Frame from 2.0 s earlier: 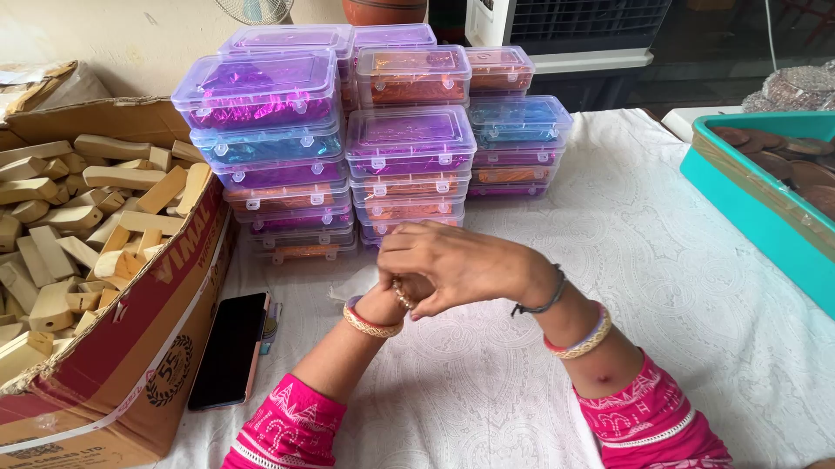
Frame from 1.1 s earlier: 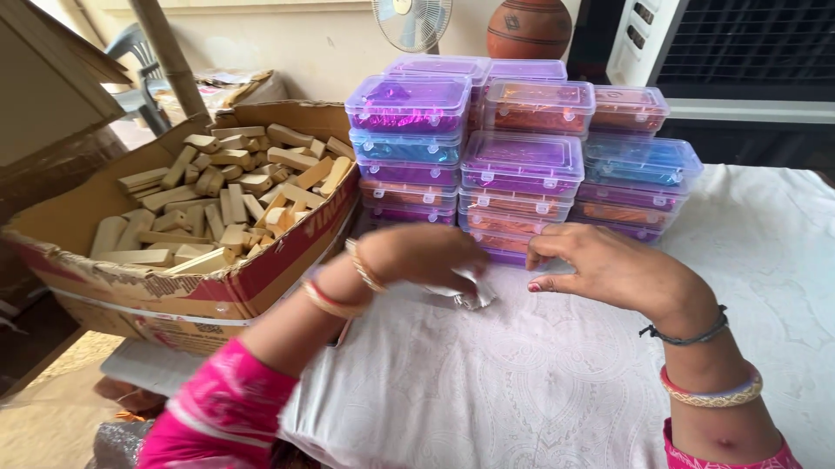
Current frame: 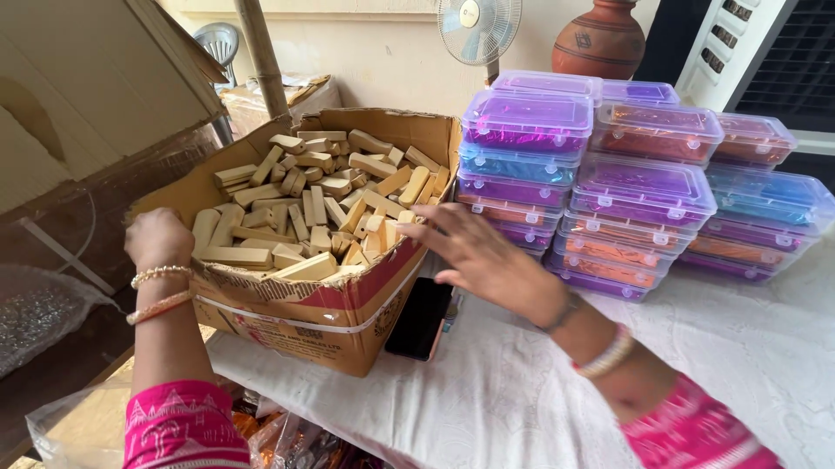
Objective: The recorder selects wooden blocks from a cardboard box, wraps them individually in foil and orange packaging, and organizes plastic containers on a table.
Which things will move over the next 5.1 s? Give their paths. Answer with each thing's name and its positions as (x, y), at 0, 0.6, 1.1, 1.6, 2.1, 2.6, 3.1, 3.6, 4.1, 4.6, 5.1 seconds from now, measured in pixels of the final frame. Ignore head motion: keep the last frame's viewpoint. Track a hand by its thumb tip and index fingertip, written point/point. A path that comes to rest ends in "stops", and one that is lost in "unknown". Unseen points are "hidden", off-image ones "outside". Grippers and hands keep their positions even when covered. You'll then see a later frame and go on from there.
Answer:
left hand: (175, 232)/(177, 224) (174, 228)/(180, 228) (297, 150)/(290, 146) (430, 210)/(429, 182) (393, 233)/(382, 229) (372, 212)/(365, 193) (360, 233)/(342, 218) (357, 227)/(323, 220) (357, 218)/(329, 218) (343, 233)/(307, 228) (269, 236)/(276, 249)
right hand: (431, 281)/(399, 219) (418, 259)/(389, 249) (431, 262)/(403, 250) (424, 259)/(402, 239) (413, 266)/(394, 247) (416, 265)/(396, 249) (416, 271)/(392, 251) (412, 268)/(391, 253) (397, 269)/(373, 254) (396, 267)/(369, 256) (401, 282)/(367, 262)

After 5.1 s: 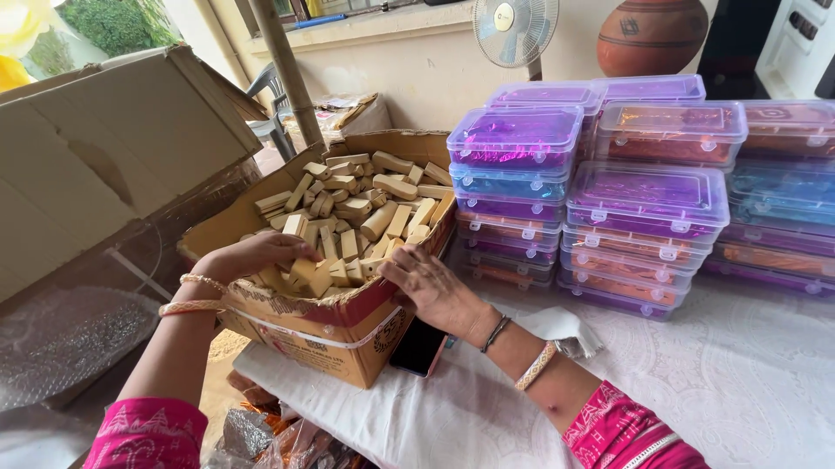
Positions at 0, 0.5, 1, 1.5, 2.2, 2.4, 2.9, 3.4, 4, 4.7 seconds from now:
white cloth: (564, 331) (564, 331) (538, 326) (693, 344) (662, 357) (625, 341) (657, 327) (644, 352) (640, 358) (614, 337)
pale slotted wooden block: hidden (281, 221) (440, 255) (625, 332) (627, 346) (615, 342) (641, 364) (632, 330) (626, 326) (609, 350)
left hand: (307, 249)/(316, 260) (283, 259)/(298, 236) (418, 314)/(430, 313) (608, 363)/(644, 332) (612, 352)/(606, 309) (618, 354)/(621, 327) (629, 372)/(622, 349) (631, 361)/(622, 323) (631, 358)/(619, 322) (622, 364)/(612, 343)
right hand: (418, 286)/(383, 269) (513, 340)/(491, 294) (553, 369)/(535, 331) (703, 345)/(715, 345) (652, 342)/(659, 350) (620, 351)/(623, 342) (675, 323)/(660, 323) (644, 354)/(642, 332) (646, 354)/(626, 335) (610, 376)/(622, 329)

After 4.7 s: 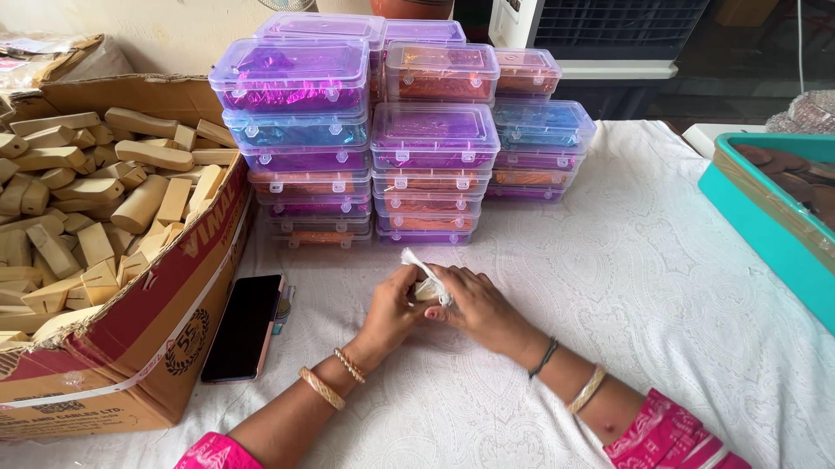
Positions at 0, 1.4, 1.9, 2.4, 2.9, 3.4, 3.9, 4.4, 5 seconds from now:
white cloth: (428, 278) (467, 283) (490, 281) (486, 295) (553, 289) stops
pale slotted wooden block: (425, 290) (445, 286) (433, 296) (422, 285) (430, 293) stops
stack of clear plastic containers with purple and orange contents: (432, 172) (432, 172) (432, 172) (432, 172) (432, 172) (432, 172) (429, 184) (481, 199) (609, 201)
left hand: (438, 300)/(426, 284) (435, 282)/(430, 277) (425, 296)/(416, 285) (412, 290)/(410, 275) (389, 268)/(373, 242) (403, 270)/(379, 241) (403, 272)/(385, 245) (425, 271)/(411, 242) (549, 279)/(536, 250)
right hand: (428, 316)/(431, 267) (443, 311)/(473, 284) (478, 279)/(501, 274) (469, 284)/(485, 285) (479, 253)/(480, 249) (467, 242)/(464, 228) (468, 234)/(463, 231) (511, 241)/(507, 243) (619, 244)/(612, 245)

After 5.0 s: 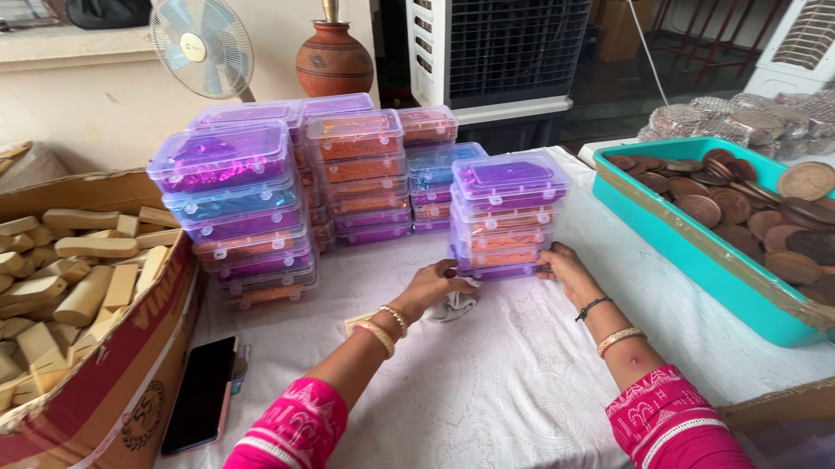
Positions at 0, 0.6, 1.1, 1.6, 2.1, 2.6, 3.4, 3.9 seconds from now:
pale slotted wooden block: (365, 322) (365, 322) (365, 322) (365, 322) (365, 322) (365, 322) (365, 322) (409, 325)
stack of clear plastic containers with purple and orange contents: (505, 215) (552, 187) (549, 166) (524, 155) (515, 147) (516, 148) (522, 161) (522, 161)
left hand: (475, 292)/(464, 269) (533, 261)/(502, 234) (546, 238)/(503, 214) (538, 262)/(524, 234) (542, 265)/(534, 241) (541, 265)/(537, 242) (529, 296)/(515, 282) (423, 338)/(418, 310)
right hand: (541, 252)/(536, 253) (571, 235)/(574, 222) (558, 217)/(569, 201) (534, 202)/(544, 187) (528, 192)/(540, 178) (534, 194)/(556, 175) (530, 247)/(527, 242) (455, 329)/(438, 303)

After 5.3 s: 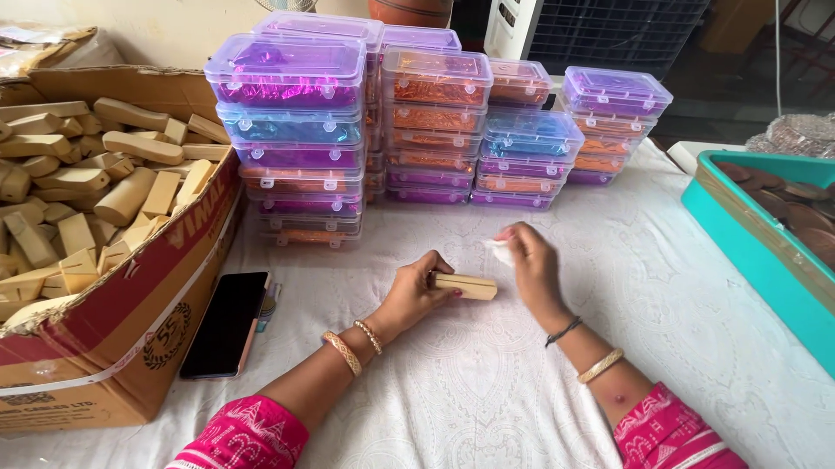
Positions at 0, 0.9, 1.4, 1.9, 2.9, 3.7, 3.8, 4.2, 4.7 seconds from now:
white cloth: (501, 251) (459, 287) (497, 258) (506, 261) (514, 272) stops
pale slotted wooden block: (463, 285) (447, 285) (467, 262) (450, 265) (453, 274) stops
yellowish slotted wooden block: hidden hidden hidden hidden hidden hidden hidden (123, 250) (82, 232)
left hand: (460, 295)/(451, 275) (450, 276)/(442, 274) (445, 270)/(436, 263) (430, 271)/(428, 255) (18, 271)/outside (29, 269)/(17, 285) (39, 274)/(68, 269) (136, 275)/(156, 238) (78, 191)/(89, 179)
right hand: (503, 235)/(497, 241) (436, 302)/(452, 270) (478, 275)/(495, 255) (489, 271)/(498, 255) (502, 280)/(510, 269) stops

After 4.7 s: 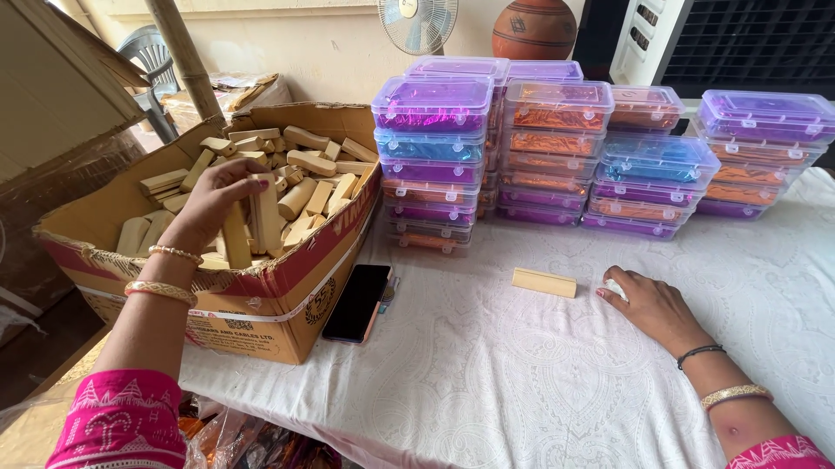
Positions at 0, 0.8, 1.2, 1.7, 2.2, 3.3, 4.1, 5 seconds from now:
white cloth: (613, 288) (607, 286) (613, 280) (624, 275) (636, 270) (592, 281) (608, 283) (647, 265)
yellowish slotted wooden block: (265, 212) (232, 217) (433, 288) (599, 317) (605, 287) (579, 276) (603, 263) (619, 294)
left hand: (267, 183)/(273, 176) (223, 162)/(218, 162) (457, 246)/(453, 253) (611, 276)/(599, 272) (593, 285)/(583, 272) (591, 278)/(578, 271) (600, 290)/(587, 273) (607, 310)/(608, 295)
right hand: (600, 293)/(608, 284) (596, 290)/(608, 280) (597, 286)/(608, 278) (594, 272)/(567, 287) (639, 243)/(623, 260) (580, 297)/(591, 268) (621, 273)/(593, 268) (667, 239)/(647, 257)

